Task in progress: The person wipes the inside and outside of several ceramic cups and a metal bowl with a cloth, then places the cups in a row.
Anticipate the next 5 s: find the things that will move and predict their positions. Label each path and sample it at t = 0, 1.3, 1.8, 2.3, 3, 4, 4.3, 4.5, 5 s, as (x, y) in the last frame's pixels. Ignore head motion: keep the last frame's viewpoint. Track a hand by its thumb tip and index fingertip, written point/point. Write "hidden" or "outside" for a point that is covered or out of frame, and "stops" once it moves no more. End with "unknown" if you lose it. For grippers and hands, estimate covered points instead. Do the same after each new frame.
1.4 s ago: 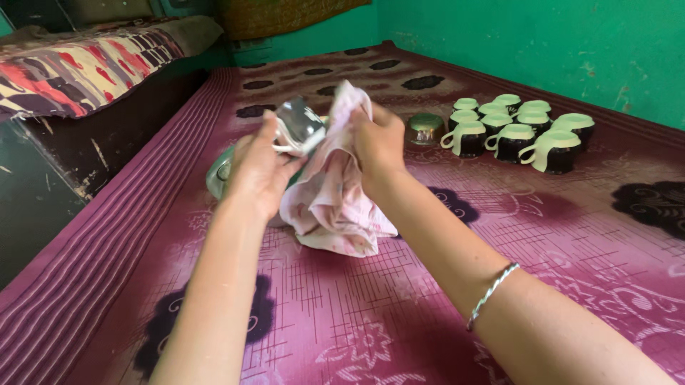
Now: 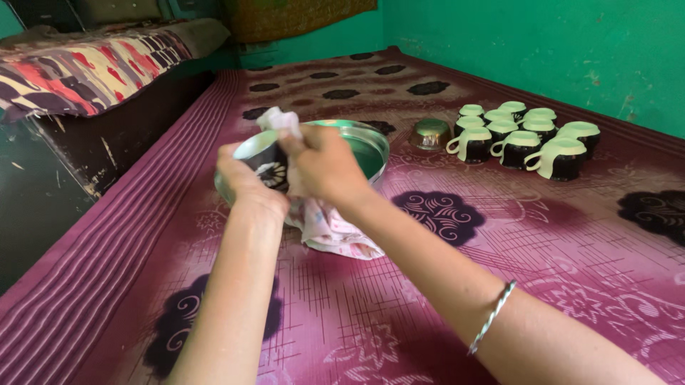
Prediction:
black and white ceramic cup with flower print: (263, 161) (256, 156) (283, 153) (267, 172) (276, 145) (262, 169) (254, 157) (268, 155) (253, 143)
pale pink patterned cloth: (332, 222) (325, 191) (333, 210) (327, 230) (333, 212) (315, 216) (322, 210) (323, 205) (308, 221)
left hand: (236, 143)/(257, 140) (221, 134)/(252, 132) (259, 120)/(285, 125) (253, 122)/(275, 125) (245, 109)/(261, 113) (223, 120)/(267, 126) (213, 130)/(256, 134) (232, 121)/(264, 133) (211, 100)/(239, 102)
right hand: (282, 134)/(283, 151) (313, 110)/(303, 119) (300, 125)/(302, 125) (262, 157)/(241, 131) (305, 149)/(311, 169) (293, 174)/(274, 153) (300, 156)/(291, 150) (298, 130)/(297, 120) (275, 150)/(281, 159)

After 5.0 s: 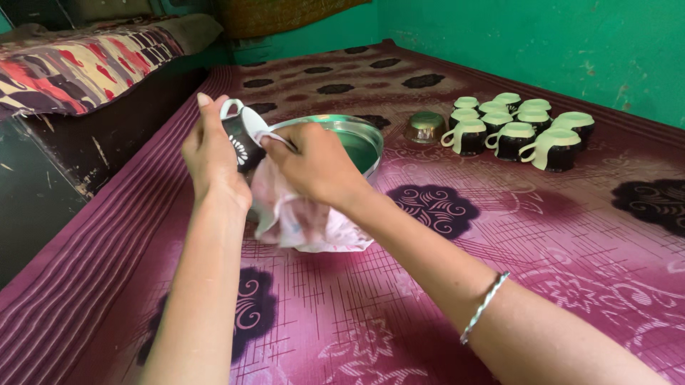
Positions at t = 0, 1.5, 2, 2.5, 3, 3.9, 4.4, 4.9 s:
black and white ceramic cup with flower print: (245, 139) (288, 115) (257, 114) (297, 95) (301, 128) (391, 133) (444, 144) (509, 157)
pale pink patterned cloth: (303, 216) (316, 200) (306, 218) (314, 195) (280, 246) stops
left hand: (202, 96)/(230, 97) (279, 92)/(281, 104) (265, 102)/(267, 86) (276, 84)/(269, 75) (266, 133)/(280, 132) (380, 142)/(362, 142) (379, 142)/(366, 143) (273, 132)/(256, 112)
right hand: (267, 145)/(274, 154) (315, 87)/(297, 116) (269, 114)/(263, 86) (321, 106)/(306, 123) (288, 158)/(294, 98) (382, 146)/(404, 111) (379, 139)/(396, 101) (289, 151)/(284, 133)

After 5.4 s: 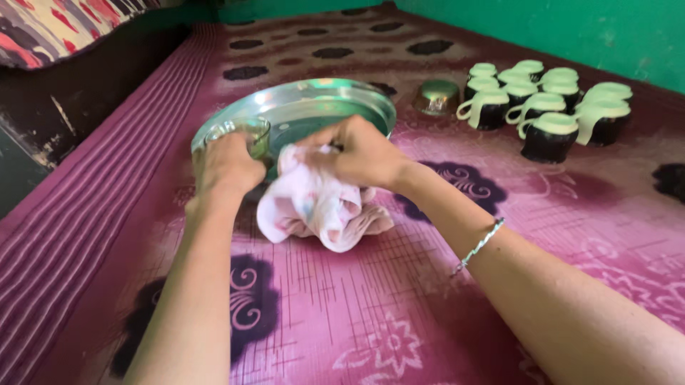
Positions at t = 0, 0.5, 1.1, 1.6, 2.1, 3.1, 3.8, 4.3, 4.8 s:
pale pink patterned cloth: (319, 200) (328, 96) (334, 80) (343, 79) (348, 134) (399, 131) (413, 133) (403, 146) (407, 130)
small shiny steel bowl: (244, 141) (274, 116) (300, 50) (308, 93) (337, 115) hidden (339, 150) (457, 170) (315, 164)
left hand: (257, 166)/(255, 142) (249, 93)/(263, 103) (292, 36)/(310, 62) (297, 23)/(324, 36) (326, 73)/(346, 73) (356, 18)/(361, 58) (302, 80)/(353, 69) (316, 75)/(363, 78) (233, 91)/(283, 116)
right hand: (305, 163)/(295, 153) (365, 40)/(363, 35) (344, 12)/outside (323, 45)/outside (348, 48)/(348, 34) (438, 15)/(394, 33) (329, 65)/(336, 33) (435, 61)/(398, 71) (434, 65)/(410, 74)

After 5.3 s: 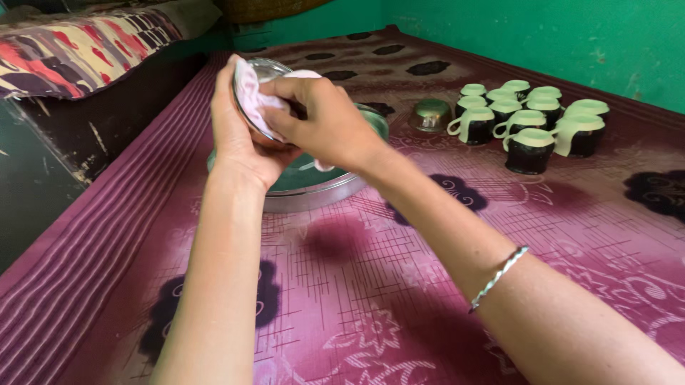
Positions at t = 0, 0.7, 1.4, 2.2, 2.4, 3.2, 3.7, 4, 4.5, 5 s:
pale pink patterned cloth: (260, 98) (290, 155) (300, 76) (261, 98) (252, 102) (290, 97) (274, 98) (267, 101) (249, 88) (254, 114)
small shiny steel bowl: (268, 105) (276, 102) (291, 114) (260, 123) (250, 128) (282, 114) (272, 115) (271, 102) (250, 97) (260, 112)
left hand: (229, 60)/(287, 73) (255, 48)/(283, 71) (234, 76)/(294, 75) (238, 75)/(272, 83) (229, 81)/(272, 82) (273, 83)/(292, 87) (245, 61)/(297, 94) (239, 54)/(286, 76) (204, 52)/(268, 59) (225, 63)/(277, 88)
right hand: (265, 114)/(259, 86) (269, 113)/(280, 101) (328, 54)/(333, 36) (278, 153)/(263, 138) (261, 152)/(252, 114) (293, 104)/(279, 92) (283, 153)/(266, 110) (265, 125)/(271, 85) (244, 121)/(254, 69) (270, 145)/(245, 121)

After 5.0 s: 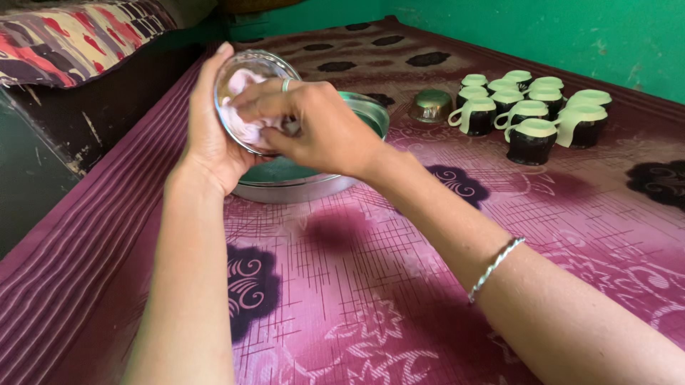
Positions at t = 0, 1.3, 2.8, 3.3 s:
pale pink patterned cloth: (250, 105) (268, 109) (337, 35) (290, 50)
small shiny steel bowl: (257, 103) (276, 109) (313, 88) (302, 93)
left hand: (219, 52)/(273, 78) (247, 52)/(286, 83) (305, 64)/(313, 44) (292, 72)/(311, 70)
right hand: (267, 137)/(241, 112) (283, 135)/(262, 119) (333, 37)/(336, 24) (314, 46)/(315, 41)

